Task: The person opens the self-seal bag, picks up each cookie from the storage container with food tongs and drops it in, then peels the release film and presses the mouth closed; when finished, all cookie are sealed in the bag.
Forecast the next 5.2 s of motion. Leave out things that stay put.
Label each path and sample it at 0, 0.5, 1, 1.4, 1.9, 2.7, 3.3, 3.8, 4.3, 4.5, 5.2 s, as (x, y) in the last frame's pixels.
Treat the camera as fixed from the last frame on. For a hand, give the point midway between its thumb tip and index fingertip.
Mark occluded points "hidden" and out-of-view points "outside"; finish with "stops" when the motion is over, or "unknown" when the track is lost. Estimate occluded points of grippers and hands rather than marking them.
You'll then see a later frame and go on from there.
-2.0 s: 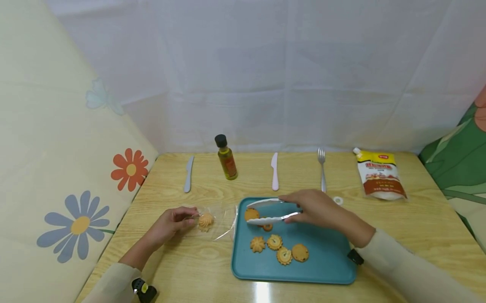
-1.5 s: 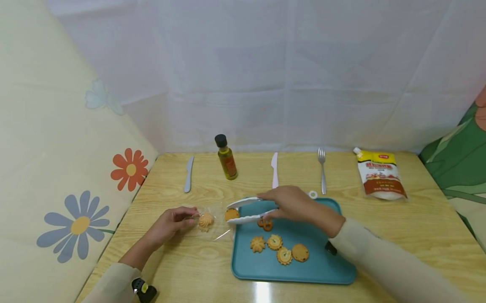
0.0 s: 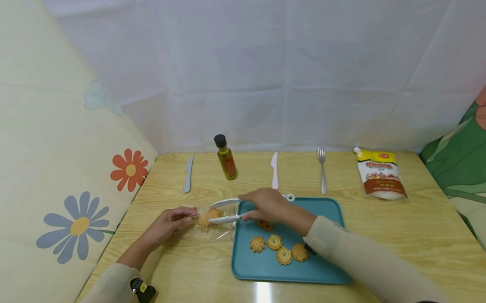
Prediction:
white-tipped food tongs: (235, 218) (230, 221) (244, 221) (256, 222) (275, 228) (306, 240) (323, 254) (326, 260) (325, 255) (326, 254) (320, 240)
plain round cookie: (299, 252) (299, 252) (299, 252) (299, 252) (299, 252) (299, 252) (299, 252) (299, 252) (300, 245) (300, 245) (294, 232)
right hand: (224, 207) (220, 209) (232, 208) (245, 210) (264, 216) (295, 225) (311, 238) (312, 244) (312, 242) (312, 241) (307, 228)

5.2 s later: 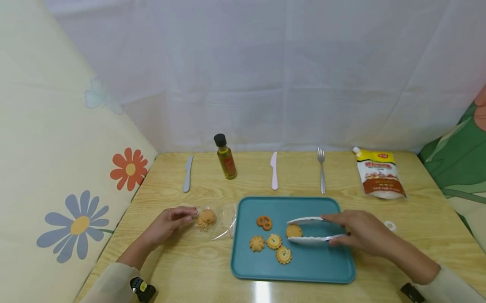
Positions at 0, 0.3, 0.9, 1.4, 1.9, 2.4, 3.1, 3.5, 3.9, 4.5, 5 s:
white-tipped food tongs: (319, 239) (309, 231) (282, 220) (256, 215) (237, 221) (225, 224) (238, 227) (260, 228) (280, 237) (303, 256) (306, 265)
plain round cookie: (294, 231) (284, 225) (260, 216) (233, 211) (218, 218) (205, 220) stops
right hand: (306, 227) (296, 220) (271, 210) (243, 205) (226, 210) (216, 212) (229, 212) (250, 215) (271, 222) (292, 239) (295, 248)

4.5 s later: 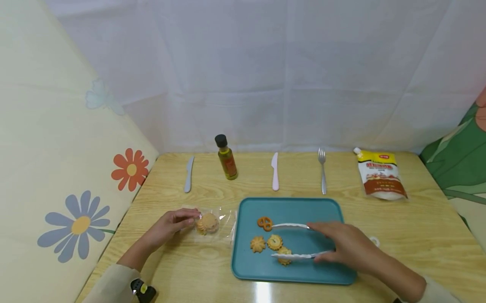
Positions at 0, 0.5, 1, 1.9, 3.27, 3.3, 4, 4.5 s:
white-tipped food tongs: (304, 257) (307, 265) (309, 263) (310, 268) (305, 243) (304, 241) (268, 222) (243, 221)
scalloped swirl cookie: (285, 256) (285, 256) (285, 253) (285, 256) (280, 235) (279, 234) (246, 217) (224, 217)
right hand: (293, 239) (296, 248) (297, 249) (297, 253) (294, 231) (293, 229) (258, 212) (233, 211)

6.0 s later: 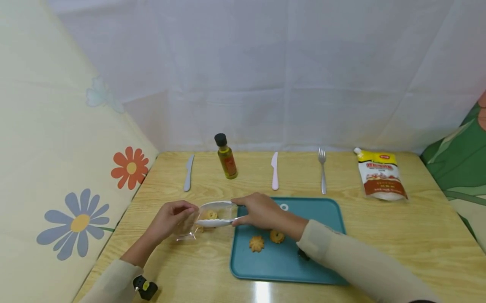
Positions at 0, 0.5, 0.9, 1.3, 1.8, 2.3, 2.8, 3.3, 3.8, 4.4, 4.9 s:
white-tipped food tongs: (224, 222) (238, 227) (259, 228) (279, 234) (295, 243) (302, 247) (304, 245) (305, 243) (304, 239) (289, 231) (264, 226)
scalloped swirl cookie: (277, 237) (277, 237) (277, 237) (277, 237) (277, 237) (277, 237) (277, 237) (277, 233) (278, 231) (263, 222) (239, 221)
right hand: (215, 211) (228, 214) (249, 215) (269, 221) (285, 227) (290, 231) (293, 231) (293, 231) (293, 229) (279, 220) (255, 216)

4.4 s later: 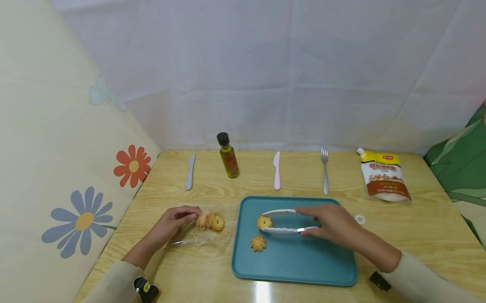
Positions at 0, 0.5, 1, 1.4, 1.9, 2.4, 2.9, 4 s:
white-tipped food tongs: (291, 231) (266, 226) (247, 224) (234, 223) (228, 225) (246, 227) (268, 228) (290, 233)
scalloped swirl cookie: (265, 222) (241, 220) (222, 220) (213, 217) (206, 218) stops
right hand: (281, 220) (256, 216) (237, 213) (225, 212) (220, 213) (236, 215) (259, 216) (279, 221)

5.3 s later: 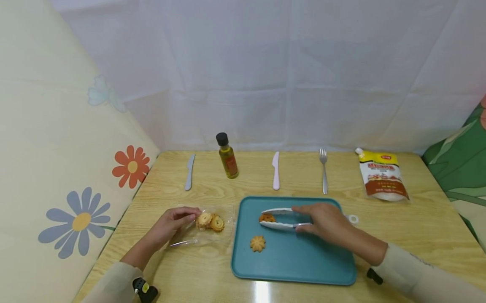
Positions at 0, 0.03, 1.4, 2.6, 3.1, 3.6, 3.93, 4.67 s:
white-tipped food tongs: (287, 226) (287, 226) (227, 230) (236, 229) (261, 227) (276, 239) (283, 246) (285, 255)
pretzel-shaped cookie: (267, 219) (267, 219) (208, 225) (217, 233) stops
right hand: (277, 217) (276, 217) (218, 218) (228, 217) (252, 215) (267, 226) (273, 231) (274, 241)

